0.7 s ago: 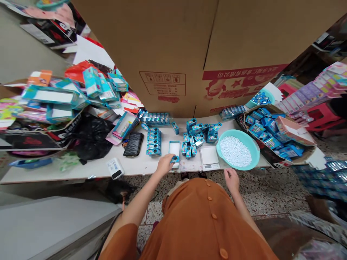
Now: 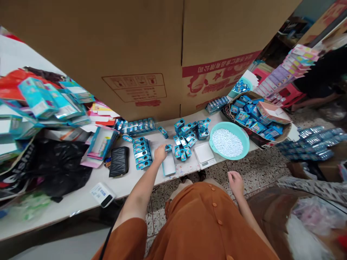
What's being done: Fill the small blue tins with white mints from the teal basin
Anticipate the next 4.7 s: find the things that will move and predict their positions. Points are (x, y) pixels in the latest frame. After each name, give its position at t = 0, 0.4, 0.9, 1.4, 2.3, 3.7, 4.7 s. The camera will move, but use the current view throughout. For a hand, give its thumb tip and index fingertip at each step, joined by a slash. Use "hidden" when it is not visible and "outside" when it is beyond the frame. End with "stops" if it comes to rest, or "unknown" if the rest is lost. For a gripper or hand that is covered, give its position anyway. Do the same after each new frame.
right hand: (229, 174)/(228, 174) (227, 173)/(225, 173) (228, 173)/(226, 174) (225, 171)/(223, 173) (225, 171)/(222, 172) (238, 160)/(234, 161) (234, 151)/(231, 153)

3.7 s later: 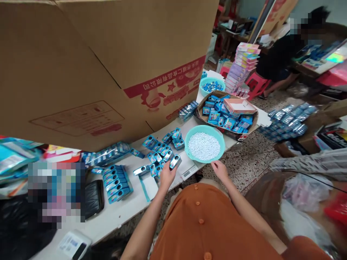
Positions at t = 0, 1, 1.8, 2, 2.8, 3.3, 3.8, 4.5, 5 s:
small blue tin: (175, 162) (182, 162) (182, 162) (182, 162) (193, 147) (195, 150) (196, 149) (188, 158) (176, 165)
left hand: (176, 165)/(172, 160) (183, 185)/(175, 182) (186, 187)/(182, 186) (186, 172)/(175, 168) (196, 151)/(191, 146) (198, 152)/(196, 146) (199, 150)/(196, 144) (193, 158)/(187, 156) (181, 164)/(174, 165)
right hand: (213, 164)/(211, 165) (210, 154)/(209, 156) (204, 155)/(204, 151) (205, 155)/(205, 152) (206, 154)/(205, 153) stops

